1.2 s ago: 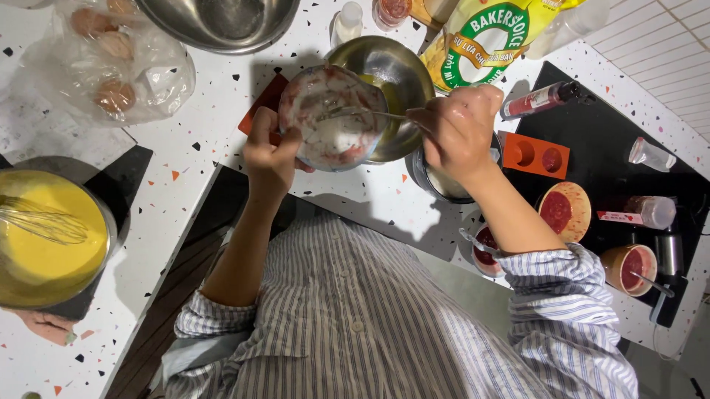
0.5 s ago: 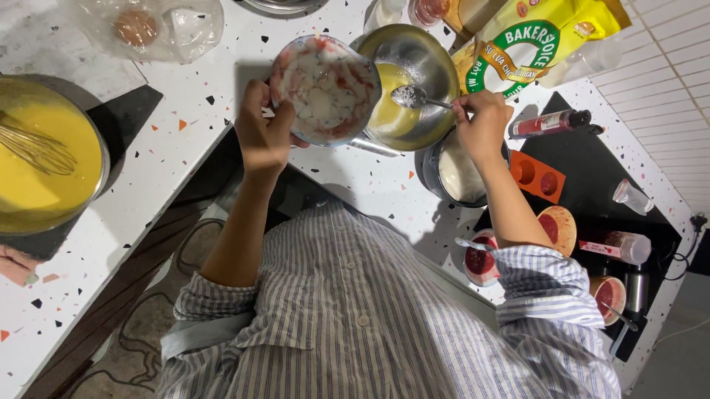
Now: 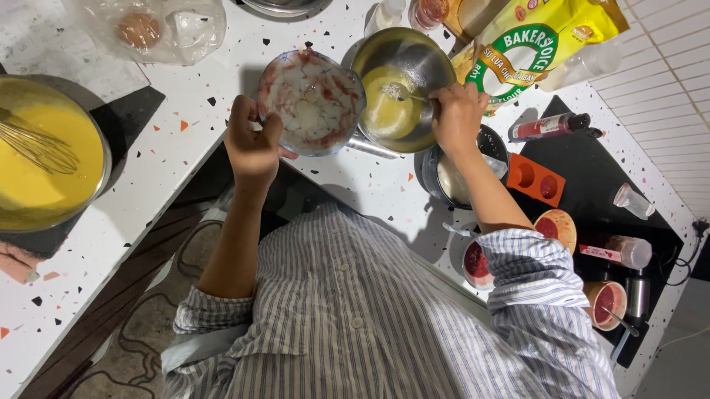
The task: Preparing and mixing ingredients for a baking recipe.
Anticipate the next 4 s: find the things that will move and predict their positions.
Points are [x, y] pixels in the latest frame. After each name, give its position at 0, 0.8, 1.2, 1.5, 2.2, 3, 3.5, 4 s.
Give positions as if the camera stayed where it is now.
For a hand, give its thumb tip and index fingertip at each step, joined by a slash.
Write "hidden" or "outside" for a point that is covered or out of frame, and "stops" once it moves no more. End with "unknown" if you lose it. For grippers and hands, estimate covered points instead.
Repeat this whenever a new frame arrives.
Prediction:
small red-smeared ceramic bowl: [311, 102] [307, 100] [307, 101] [306, 99] [310, 98] [314, 99] [336, 98] [363, 119]
metal spoon: [417, 98] [404, 125] [398, 134] [399, 134] [405, 135] [428, 112] [453, 92] [407, 125]
left hand: [274, 119]/[263, 119] [272, 116]/[261, 118] [272, 115]/[263, 117] [273, 115]/[262, 116] [276, 115]/[266, 115] [279, 115]/[271, 114] [304, 113]/[294, 112] [326, 130]/[317, 131]
right hand: [437, 104]/[433, 98] [424, 129]/[424, 126] [421, 139]/[421, 134] [422, 144]/[420, 136] [428, 141]/[428, 136] [459, 124]/[456, 118] [484, 107]/[484, 98] [443, 139]/[446, 135]

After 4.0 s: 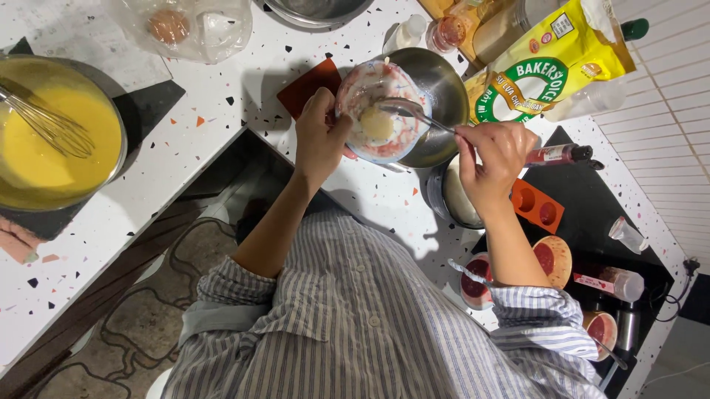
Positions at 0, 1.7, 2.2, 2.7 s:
small red-smeared ceramic bowl: [383, 111] outside hidden hidden
metal spoon: [425, 119] outside hidden hidden
left hand: [347, 117]/[339, 116] outside unknown
right hand: [456, 135]/[460, 131] outside [234, 236]/[241, 204] [312, 210]/[332, 185]

